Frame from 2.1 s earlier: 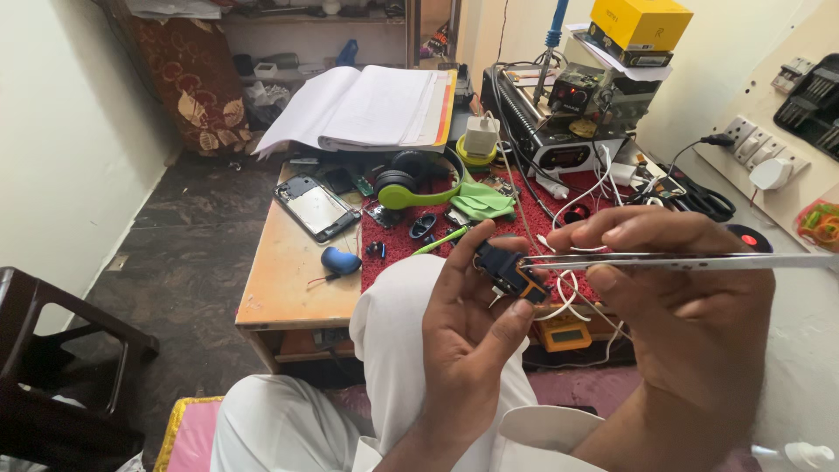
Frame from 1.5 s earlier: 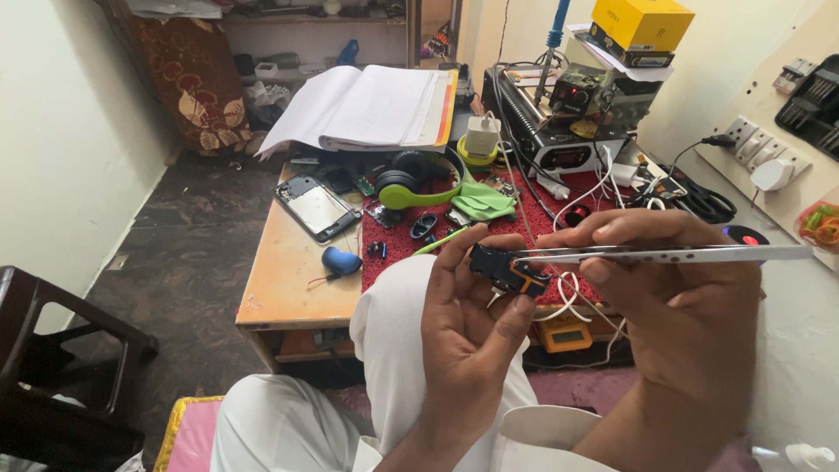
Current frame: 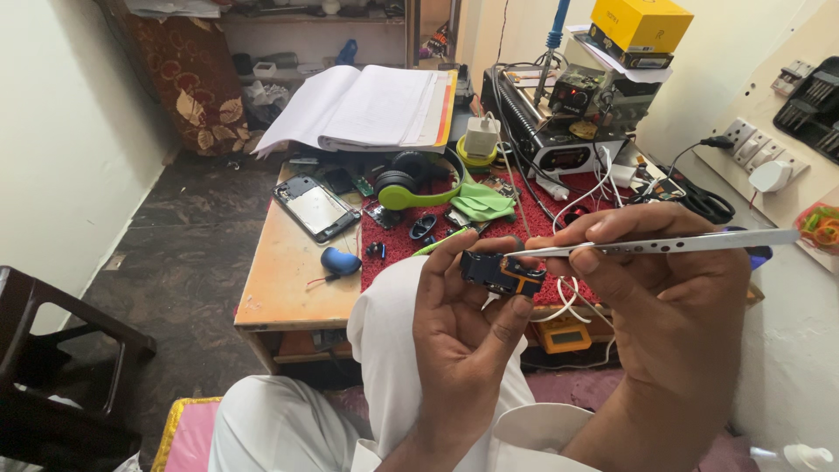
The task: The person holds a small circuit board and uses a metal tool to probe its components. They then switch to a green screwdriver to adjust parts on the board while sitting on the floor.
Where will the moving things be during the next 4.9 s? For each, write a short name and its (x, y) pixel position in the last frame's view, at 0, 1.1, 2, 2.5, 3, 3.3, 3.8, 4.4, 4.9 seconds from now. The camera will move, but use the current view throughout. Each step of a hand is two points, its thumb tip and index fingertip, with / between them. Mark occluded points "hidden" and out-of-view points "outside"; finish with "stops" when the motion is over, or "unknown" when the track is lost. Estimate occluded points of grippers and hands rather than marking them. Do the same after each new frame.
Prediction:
left hand: (527, 302)/(477, 234) (527, 305)/(479, 236) (527, 305)/(481, 237) (528, 304)/(483, 235) (527, 307)/(482, 238) (527, 306)/(482, 237) (528, 306)/(489, 240) (527, 309)/(496, 244) (530, 307)/(511, 247)
right hand: (578, 254)/(599, 228) (573, 260)/(597, 235) (573, 260)/(605, 235) (573, 259)/(600, 244) stops

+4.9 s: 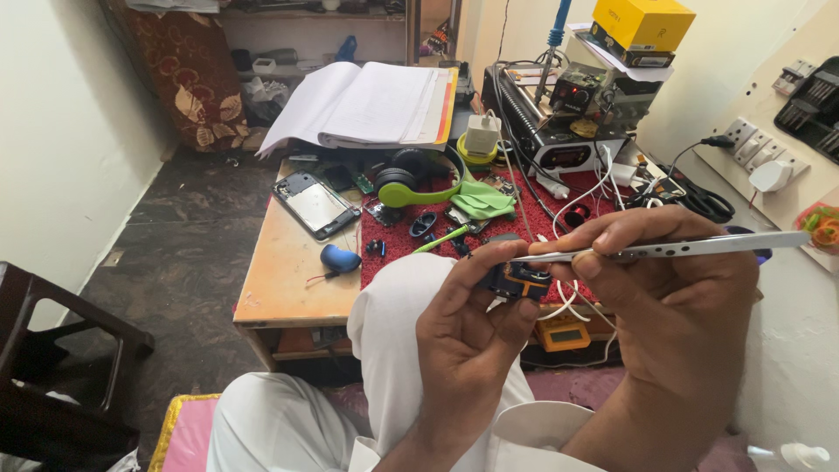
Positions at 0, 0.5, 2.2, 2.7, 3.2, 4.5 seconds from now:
small dark circuit board module with orange ribbon: (513, 281) (516, 279) hidden hidden hidden (489, 327)
metal tweezers: (661, 249) (660, 247) hidden hidden hidden (606, 231)
right hand: (577, 261)/(607, 248) (581, 257)/(609, 238) (495, 242)/(514, 234) unknown

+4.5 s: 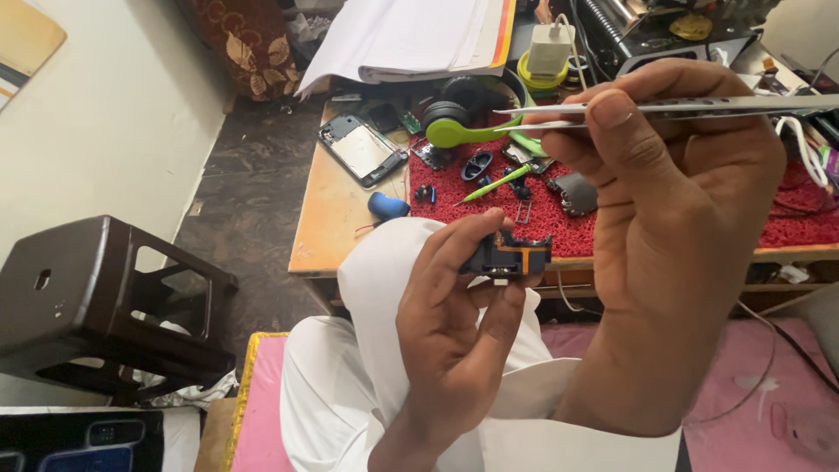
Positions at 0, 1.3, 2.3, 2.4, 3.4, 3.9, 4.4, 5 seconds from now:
small dark circuit board module with orange ribbon: (506, 256) (492, 281) (497, 284) (497, 284) (502, 290) (507, 295) (509, 299) (506, 303)
metal tweezers: (671, 111) (678, 114) (673, 114) (671, 114) (655, 121) (653, 125) (664, 143) (672, 190)
left hand: (518, 284)/(495, 213) (512, 303)/(493, 244) (521, 309)/(497, 239) (521, 309)/(495, 235) (517, 312)/(501, 260) (524, 319)/(506, 267) (522, 319)/(510, 270) (545, 329)/(513, 276)
right hand: (613, 96)/(621, 100) (623, 99)/(630, 106) (618, 100)/(628, 105) (616, 99)/(626, 104) (607, 119)/(611, 114) (612, 123)/(618, 116) (651, 134)/(624, 144) (656, 196)/(636, 199)

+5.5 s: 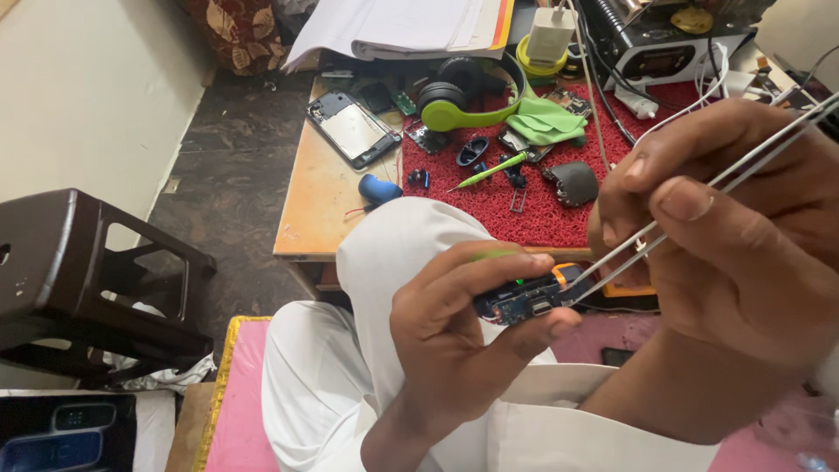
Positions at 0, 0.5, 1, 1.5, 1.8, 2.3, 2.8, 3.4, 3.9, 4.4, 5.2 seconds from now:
small dark circuit board module with orange ribbon: (530, 295) (534, 295) (533, 298) (521, 300) (535, 362) (549, 369) (547, 375) (542, 372) (535, 371) (541, 374) (541, 379)
metal tweezers: (701, 199) (712, 201) (709, 197) (692, 194) (661, 326) (713, 403) (706, 396) (707, 395) (694, 392) (706, 381) (711, 402)
left hand: (569, 326)/(539, 270) (571, 326)/(540, 270) (574, 328)/(539, 274) (565, 329)/(522, 275) (584, 378)/(550, 321) (547, 371)/(560, 333) (540, 373)/(552, 337) (569, 394)/(549, 334) (565, 390)/(546, 343) (564, 401)/(555, 346) (532, 385)/(550, 347)
right hand: (691, 195)/(652, 182) (701, 186)/(670, 174) (702, 181)/(671, 167) (696, 196)/(653, 191) (743, 287)/(705, 271) (764, 372)/(736, 349) (751, 374)/(730, 348) (748, 387)/(730, 361) (732, 390)/(722, 358) (735, 379)/(725, 349) (774, 386)/(749, 360)

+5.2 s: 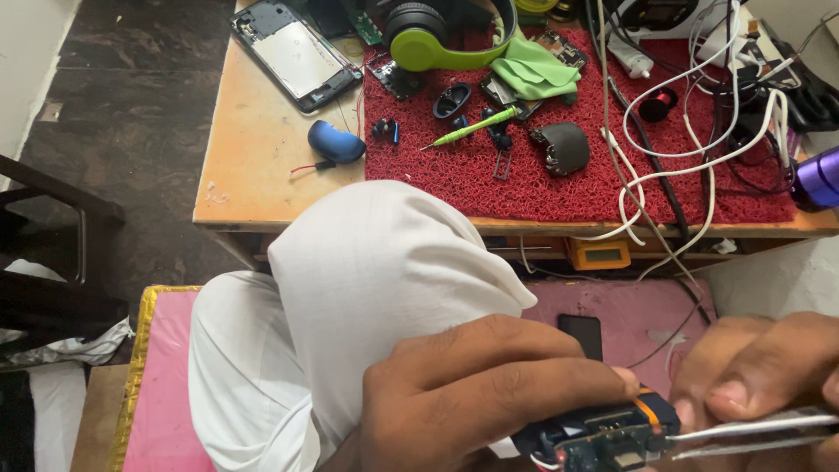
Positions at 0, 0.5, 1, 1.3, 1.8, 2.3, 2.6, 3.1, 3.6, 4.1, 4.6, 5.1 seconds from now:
small dark circuit board module with orange ribbon: (599, 433) (599, 439) (593, 436) (594, 438) (591, 440) (590, 443) (610, 456) (596, 433) (617, 459) stops
metal tweezers: (758, 433) (734, 426) (760, 459) (760, 458) (758, 465) (752, 445) (723, 431) (728, 450) (723, 434) (730, 458) (720, 435) (717, 435)
left hand: (590, 442)/(607, 386) (591, 448)/(610, 396) (590, 443)/(605, 391) (581, 443)/(598, 396) (582, 443)/(595, 398) (574, 443)/(598, 402) (569, 458)/(604, 419) (568, 450)/(591, 392) outside/(604, 424) (568, 464)/(598, 419) (584, 462)/(606, 417) (586, 466)/(606, 420)
right hand: (836, 421)/(811, 391) (824, 398)/(799, 372) (830, 414)/(811, 383) (829, 416)/(809, 382) (826, 416)/(811, 382) (812, 411)/(798, 375) (800, 396)/(777, 359) (773, 425)/(741, 415) (780, 399)/(757, 407) (770, 442)/(741, 438) (782, 412)/(752, 402) (780, 403)/(756, 398)

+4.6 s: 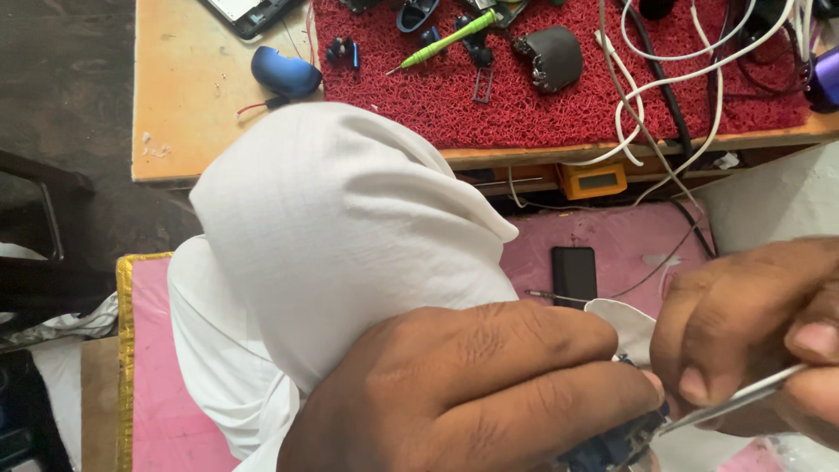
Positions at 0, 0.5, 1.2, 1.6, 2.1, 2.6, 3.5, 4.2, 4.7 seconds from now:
small dark circuit board module with orange ribbon: (619, 439) (620, 442) (625, 447) (610, 397) (602, 372) (571, 325) (364, 241) (349, 246) (354, 249)
metal tweezers: (745, 396) (741, 397) (769, 448) (739, 333) (713, 326) (644, 207) (557, 60) (640, 73) (573, 97)
left hand: (580, 446)/(608, 391) (583, 450)/(608, 394) (588, 449)/(622, 393) (655, 459)/(615, 354) (660, 422)/(649, 344) (558, 385)/(572, 312) (358, 273)/(355, 222) (350, 283)/(319, 200) (360, 286)/(330, 214)
right hand: (821, 366)/(789, 360) (820, 356)/(795, 355) (797, 400)/(744, 342) (742, 327)/(683, 281) (660, 366)/(618, 293) (613, 313)/(604, 277) (550, 98)/(572, 53) (617, 93)/(741, 47) (568, 105)/(630, 70)

